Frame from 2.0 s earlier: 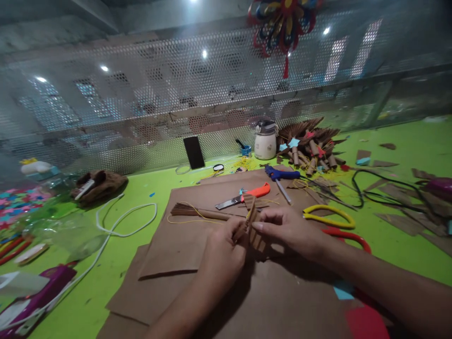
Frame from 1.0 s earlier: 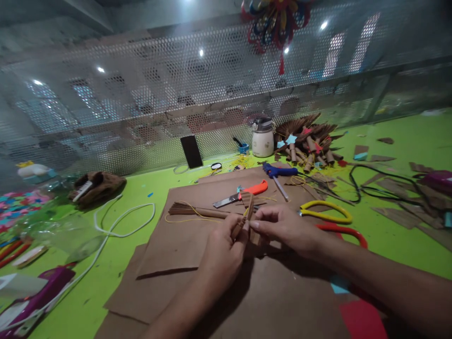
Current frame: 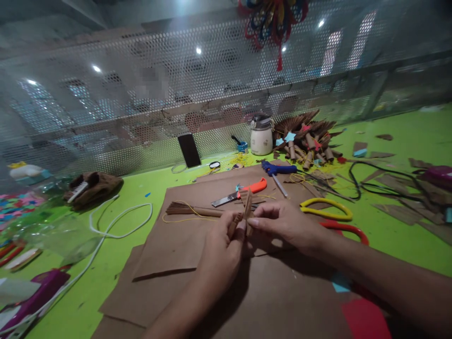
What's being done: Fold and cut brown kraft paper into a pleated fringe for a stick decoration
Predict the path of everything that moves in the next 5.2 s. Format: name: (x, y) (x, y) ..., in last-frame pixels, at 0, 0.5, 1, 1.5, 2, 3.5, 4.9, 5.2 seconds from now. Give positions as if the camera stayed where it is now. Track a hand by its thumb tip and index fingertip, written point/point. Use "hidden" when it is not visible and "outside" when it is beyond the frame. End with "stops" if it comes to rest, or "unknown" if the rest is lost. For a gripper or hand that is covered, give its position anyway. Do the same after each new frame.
pleated brown kraft paper piece: (246, 212) (247, 212) (249, 211) (253, 210) (253, 211) (250, 215) (236, 216) (240, 230)
left hand: (247, 224)/(252, 223) (249, 224)/(250, 233) (248, 227)/(254, 230) (253, 225)/(253, 243) (257, 224)/(254, 234) (253, 230)/(252, 239) (229, 227)/(229, 233) (237, 241)/(235, 248)
right hand: (247, 223)/(254, 231) (247, 223)/(255, 231) (245, 219)/(250, 223) (249, 214)/(255, 220) (250, 213)/(254, 216) (249, 220)/(248, 223) (248, 221)/(257, 234) (264, 190)/(269, 203)

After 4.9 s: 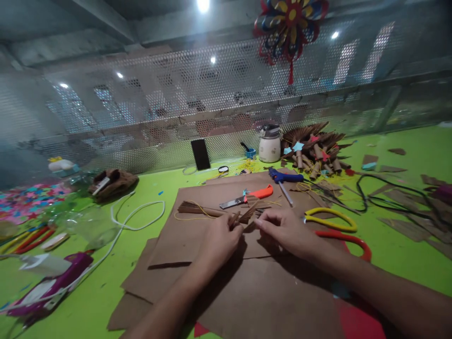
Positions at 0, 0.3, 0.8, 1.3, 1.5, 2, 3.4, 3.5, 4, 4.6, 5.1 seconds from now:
pleated brown kraft paper piece: (244, 218) (246, 230) (227, 213) (243, 215) (251, 218) (252, 219) (253, 222) (254, 220) (254, 216) (254, 214) (250, 209)
left hand: (237, 227)/(236, 233) (243, 241)/(242, 246) (237, 215)/(243, 209) (256, 222)/(268, 213) (252, 215)/(269, 219) (257, 222)/(265, 218) (257, 221)/(260, 227) (256, 221)/(260, 227) (257, 222)/(260, 212) (257, 223)/(255, 205) (251, 218)/(243, 213)
right hand: (254, 222)/(263, 236) (271, 195)/(275, 208) (260, 212)/(264, 221) (249, 240)/(253, 250) (253, 226)/(253, 235) (253, 225)/(252, 242) (260, 206)/(260, 217) (261, 206)/(261, 217) (262, 205)/(262, 213) (262, 206)/(262, 209) (262, 207)/(264, 209)

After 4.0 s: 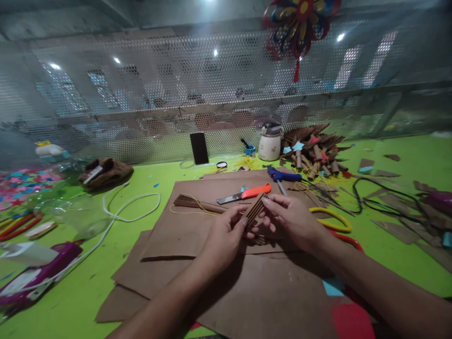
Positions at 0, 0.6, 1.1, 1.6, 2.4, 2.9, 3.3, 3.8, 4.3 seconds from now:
pleated brown kraft paper piece: (253, 212) (252, 211) (248, 205) (245, 203) (253, 228) (254, 222) (229, 202) (247, 216) (249, 215)
small folded brown kraft paper piece: (259, 240) (259, 240) (259, 240) (259, 240) (259, 240) (259, 240) (259, 240) (259, 240) (262, 227)
left hand: (256, 218)/(259, 209) (255, 220)/(254, 201) (249, 214)/(242, 208) (240, 205)/(237, 204) (261, 222)/(266, 223) (264, 227)/(267, 232) (237, 201)/(235, 207) (247, 224)/(247, 229) (263, 229)/(258, 225)
right hand: (262, 201)/(261, 209) (261, 202)/(260, 205) (261, 204)/(262, 205) (258, 208)/(259, 209) (256, 210)/(262, 221) (257, 213)/(265, 219) (261, 205)/(263, 212) (284, 236)/(279, 242) (271, 212)/(266, 220)

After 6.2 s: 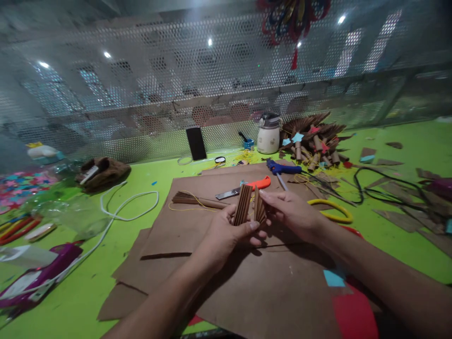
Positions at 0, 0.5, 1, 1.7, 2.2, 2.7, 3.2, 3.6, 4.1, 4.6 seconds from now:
pleated brown kraft paper piece: (242, 205) (244, 208) (243, 208) (241, 206) (246, 212) (250, 215) (254, 203) (249, 209) stops
small folded brown kraft paper piece: (260, 207) (260, 210) (260, 209) (268, 197) (269, 200) (273, 200) (280, 201) (269, 220) (256, 244) (279, 190)
left hand: (264, 223)/(259, 212) (265, 225)/(258, 212) (265, 223)/(261, 211) (251, 209)/(258, 216) (256, 213)/(261, 227) (259, 217)/(263, 230) (245, 206)/(244, 205) (250, 208)/(258, 216) (250, 210)/(251, 213) (249, 207)/(250, 208)
right hand: (260, 194)/(253, 213) (257, 203)/(252, 215) (254, 203)/(253, 214) (258, 196)/(250, 201) (257, 202)/(260, 209) (254, 205)/(264, 213) (270, 199)/(267, 200) (253, 227)/(249, 223) (255, 235)/(248, 237) (262, 192)/(263, 195)

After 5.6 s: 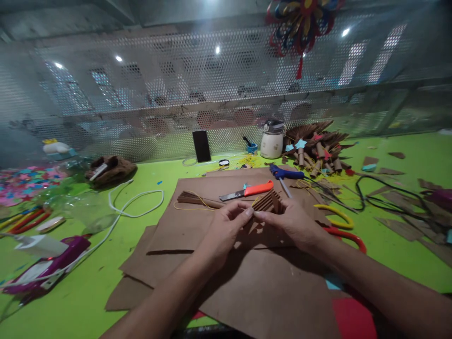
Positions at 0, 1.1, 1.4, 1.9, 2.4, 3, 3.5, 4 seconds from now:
pleated brown kraft paper piece: (262, 204) (252, 205) (251, 204) (244, 198) (249, 201) (252, 204) stops
scissors with red and yellow handles: (330, 224) (330, 224) (330, 224) (330, 224) (310, 218) stops
left hand: (257, 209)/(255, 213) (243, 199)/(239, 206) (243, 200)/(238, 204) (232, 198)/(233, 203) (238, 200)/(237, 205) (243, 202)/(240, 208) stops
right hand: (256, 214)/(255, 214) (254, 211)/(253, 207) (253, 210)/(256, 212) (277, 212)/(284, 218) (322, 228)/(318, 219) (319, 198)/(332, 208) (335, 182)/(332, 183) outside

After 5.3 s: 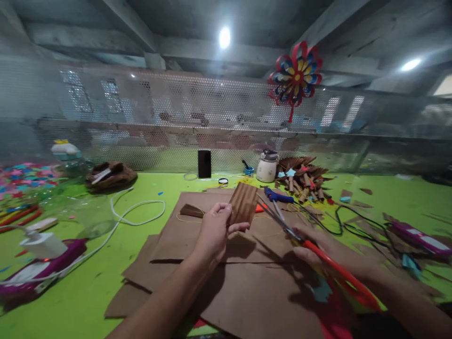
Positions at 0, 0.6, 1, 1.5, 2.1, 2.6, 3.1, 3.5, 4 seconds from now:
pleated brown kraft paper piece: (243, 205) (246, 204) (246, 204) (245, 204) (245, 205) (245, 204) (244, 203) (252, 211) (254, 211)
scissors with red and yellow handles: (302, 242) (283, 240) (283, 247) stops
left hand: (234, 206)/(232, 211) (234, 204)/(232, 208) (234, 204)/(232, 208) (233, 205)/(232, 208) (235, 204)/(232, 208) (235, 202)/(232, 208) (235, 202)/(232, 209) (242, 208)/(239, 216) (245, 209)/(241, 219)
right hand: (294, 252)/(285, 240) (276, 253)/(272, 244) (273, 259)/(273, 252) (272, 262)/(271, 249) (272, 263)/(273, 253) (273, 259)/(274, 256) (271, 258)/(270, 251) (270, 257)/(269, 245) (271, 256)/(271, 255)

